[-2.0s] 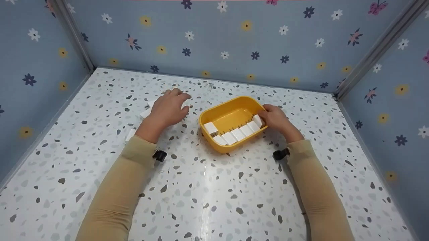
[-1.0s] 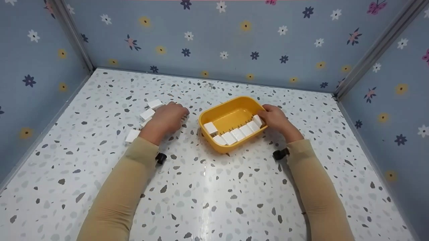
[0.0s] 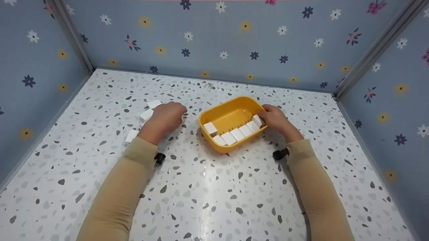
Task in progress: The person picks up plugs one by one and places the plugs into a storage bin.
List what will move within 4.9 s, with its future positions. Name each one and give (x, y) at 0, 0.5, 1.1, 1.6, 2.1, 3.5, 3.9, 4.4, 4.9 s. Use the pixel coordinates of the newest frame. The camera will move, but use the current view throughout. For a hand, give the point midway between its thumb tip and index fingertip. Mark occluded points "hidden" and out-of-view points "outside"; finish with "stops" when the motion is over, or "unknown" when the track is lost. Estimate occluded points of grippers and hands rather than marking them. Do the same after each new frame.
white plug adapter: hidden hidden hidden (204, 105) (215, 112) hidden hidden (220, 126) (220, 126)
left hand: (177, 114) (179, 113) (187, 105) (200, 100) (210, 108) (216, 124) stops

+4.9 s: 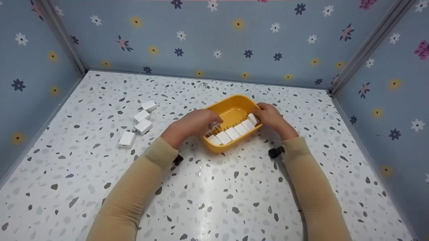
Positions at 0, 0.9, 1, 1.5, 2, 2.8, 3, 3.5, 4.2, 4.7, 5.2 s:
left hand: (210, 123) (210, 124) (212, 124) (215, 125) (211, 126) (208, 125) (209, 121) (200, 101) (171, 91) (150, 93) (146, 98)

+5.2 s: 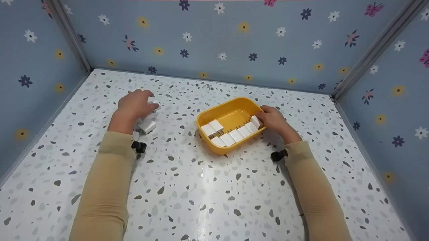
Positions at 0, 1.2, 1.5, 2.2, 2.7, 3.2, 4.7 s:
white plug adapter: (153, 105) (157, 108) (158, 108) (160, 108) (161, 106) (162, 102) (168, 101)
left hand: (151, 98) (150, 104) (151, 105) (153, 103) (154, 101) (158, 99) (165, 98)

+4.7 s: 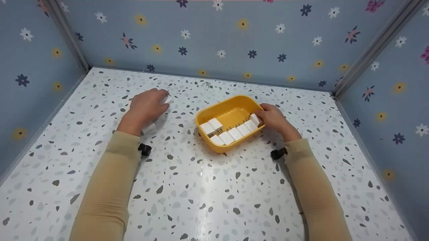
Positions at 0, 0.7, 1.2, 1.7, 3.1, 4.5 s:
white plug adapter: (166, 100) (167, 101) (167, 101) (167, 101) (168, 102) (190, 102)
left hand: (163, 97) (164, 98) (165, 98) (165, 98) (165, 99) (187, 98)

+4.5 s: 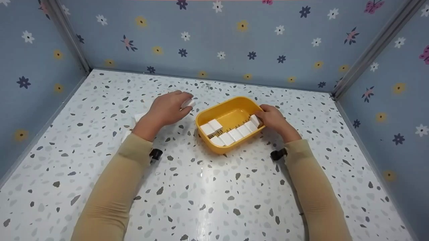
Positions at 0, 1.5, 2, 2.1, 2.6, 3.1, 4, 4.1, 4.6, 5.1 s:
white plug adapter: (190, 104) (219, 114) (224, 114) (225, 114) (227, 113) hidden hidden hidden hidden (223, 121)
left hand: (187, 100) (219, 112) (223, 112) (223, 112) (223, 113) (227, 116) (227, 119) (227, 119) (224, 119) (217, 113)

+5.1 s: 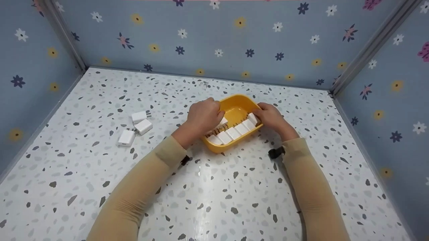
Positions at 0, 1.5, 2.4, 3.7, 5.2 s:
white plug adapter: (139, 117) (139, 117) (139, 117) (141, 120) (152, 107)
left hand: (214, 111) (156, 88) (141, 110) (140, 115) (147, 108)

